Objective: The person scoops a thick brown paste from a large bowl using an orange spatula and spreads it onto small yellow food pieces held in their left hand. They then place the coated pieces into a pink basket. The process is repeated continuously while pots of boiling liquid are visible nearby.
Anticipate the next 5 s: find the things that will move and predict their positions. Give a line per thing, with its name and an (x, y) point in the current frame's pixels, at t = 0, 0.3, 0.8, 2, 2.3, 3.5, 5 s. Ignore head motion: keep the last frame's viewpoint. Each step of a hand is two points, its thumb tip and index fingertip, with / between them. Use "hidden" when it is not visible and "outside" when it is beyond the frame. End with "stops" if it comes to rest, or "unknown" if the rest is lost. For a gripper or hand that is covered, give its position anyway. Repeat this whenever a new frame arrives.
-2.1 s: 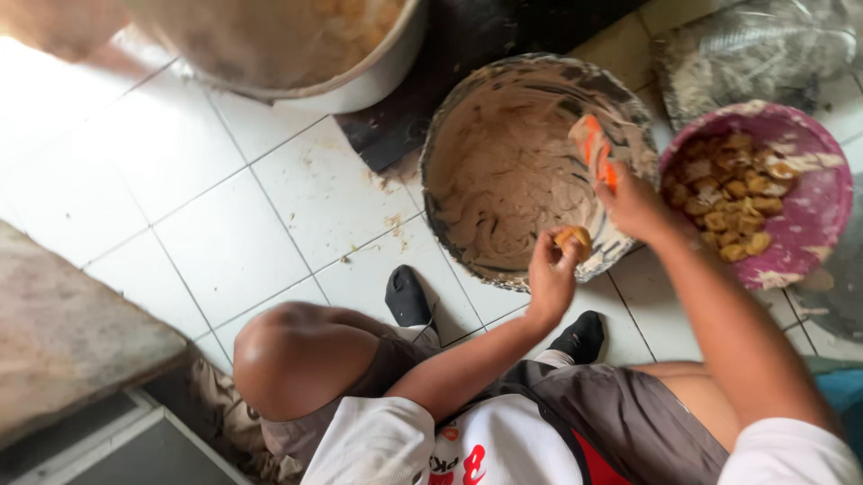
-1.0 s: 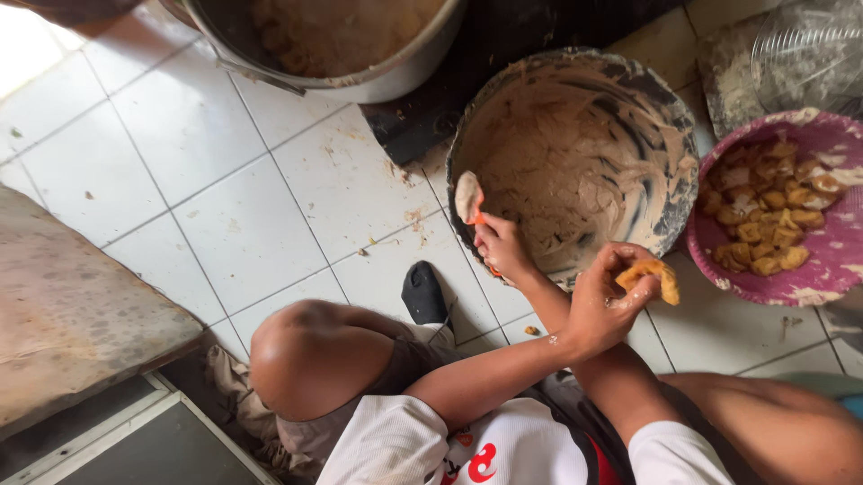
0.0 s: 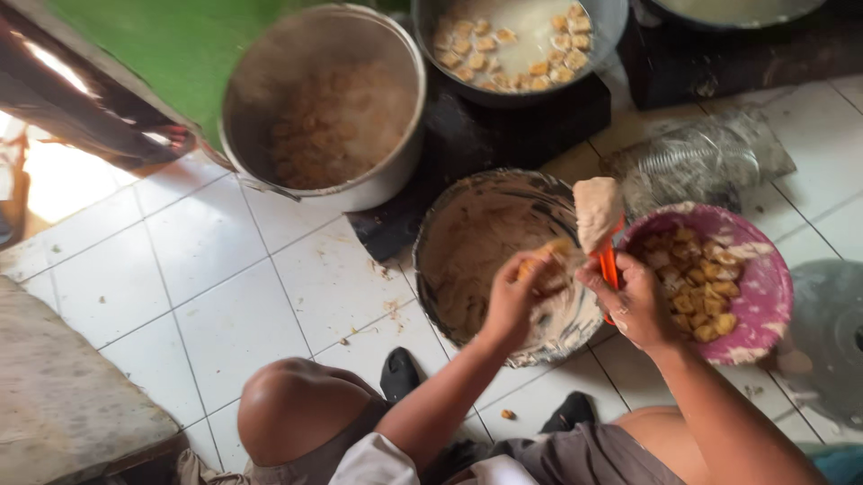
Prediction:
orange spatula: (604, 247) (575, 266) (587, 254) (555, 268) (562, 268) (533, 282) (747, 221)
yellow fried tofu piece: (546, 256) (517, 248) (537, 252) (496, 252) (495, 254) (494, 249) hidden
left hand: (544, 260)/(550, 259) (525, 247)/(530, 244) (535, 272)/(536, 228) (499, 269)/(499, 238) (501, 268)/(500, 239) (505, 263)/(496, 240) (497, 241)/(490, 227)
right hand: (592, 275)/(588, 280) (596, 278)/(579, 300) (601, 270)/(601, 263) (578, 287)/(581, 276) (582, 285)/(579, 278) (560, 295)/(548, 310) (730, 249)/(735, 265)

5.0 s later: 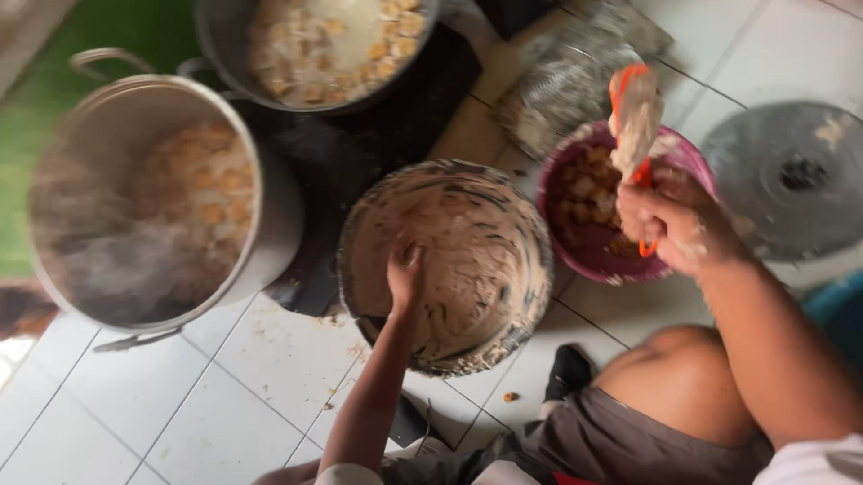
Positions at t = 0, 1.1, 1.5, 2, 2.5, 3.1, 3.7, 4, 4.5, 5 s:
orange spatula: (638, 155) (623, 182) (528, 233) (498, 242) (502, 258) (478, 275) (486, 268) (480, 265) (473, 270) (473, 273)
yellow fried tofu piece: hidden (606, 209) (518, 277) (470, 279) (479, 293) (444, 288) (450, 299) (427, 295) (392, 287) (401, 301)
left hand: (421, 246)/(409, 232) (474, 276)/(472, 260) (499, 268)/(516, 263) (477, 293)/(457, 289) (472, 297)/(482, 283) (451, 285)/(445, 279) (463, 322)/(450, 272) (445, 313)/(431, 280) (399, 296)/(382, 275) (406, 311)/(388, 288)
right hand: (632, 193)/(643, 207) (605, 215)/(621, 209) (526, 281)/(543, 266) (488, 286)/(497, 279) (491, 299)/(507, 295) (490, 291)/(482, 305) (493, 286)/(497, 273) (489, 286)/(498, 269) (490, 293)/(499, 274) (487, 296)/(499, 281)

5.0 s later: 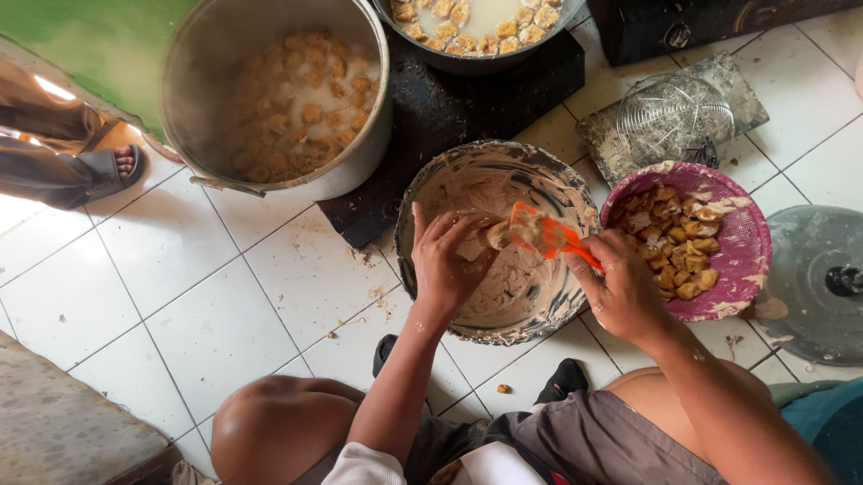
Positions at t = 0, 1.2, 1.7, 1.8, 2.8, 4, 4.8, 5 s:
orange spatula: (558, 237) (610, 239) (781, 192) (767, 211) (599, 223) (422, 248) (585, 211) (588, 209)
yellow fried tofu piece: (494, 236) (457, 66) hidden hidden hidden hidden hidden hidden
yellow fried tofu piece: hidden hidden hidden hidden (589, 263) (377, 288) (550, 246) (555, 240)
left hand: (492, 248)/(490, 219) (461, 92)/(438, 85) (479, 220)/(474, 212) (481, 227)/(478, 221) (545, 265)/(555, 261) (383, 287)/(370, 278) (532, 235)/(546, 238) (539, 236)/(549, 241)
right hand: (568, 258)/(576, 253) (629, 235)/(602, 267) (736, 222)/(746, 219) (727, 229)/(736, 231) (597, 271)/(606, 260) (424, 250)/(420, 256) (571, 243)/(571, 239) (575, 237)/(574, 235)

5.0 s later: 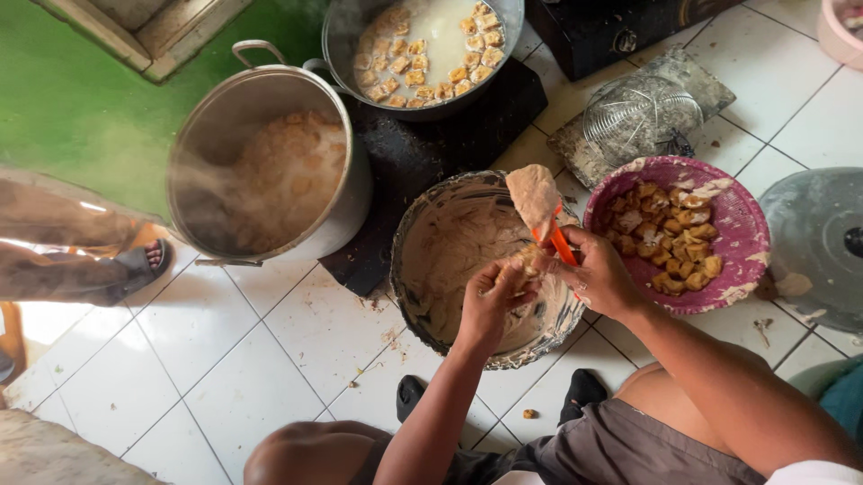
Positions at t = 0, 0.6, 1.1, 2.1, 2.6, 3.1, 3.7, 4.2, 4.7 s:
orange spatula: (550, 229) (546, 242) (535, 242) (521, 272) (505, 283) (513, 264) (502, 283) (527, 281) hidden
yellow fried tofu piece: (527, 263) (499, 243) (485, 243) (465, 245) (453, 241) (451, 237) (427, 230) (416, 113) hidden
left hand: (512, 262)/(524, 264) (491, 261)/(492, 237) (492, 256)/(485, 240) (476, 257)/(462, 236) (463, 251)/(453, 234) (457, 248)/(450, 229) (433, 249)/(435, 238) (397, 147)/(404, 143) (406, 299)/(412, 277)
right hand: (543, 258)/(544, 256) (558, 252)/(558, 250) (549, 260)/(561, 247) (533, 277)/(529, 299) (526, 288)/(517, 322) (537, 283)/(522, 305) (526, 290)/(519, 312) (539, 300)/(546, 307) (544, 313)/(547, 308)

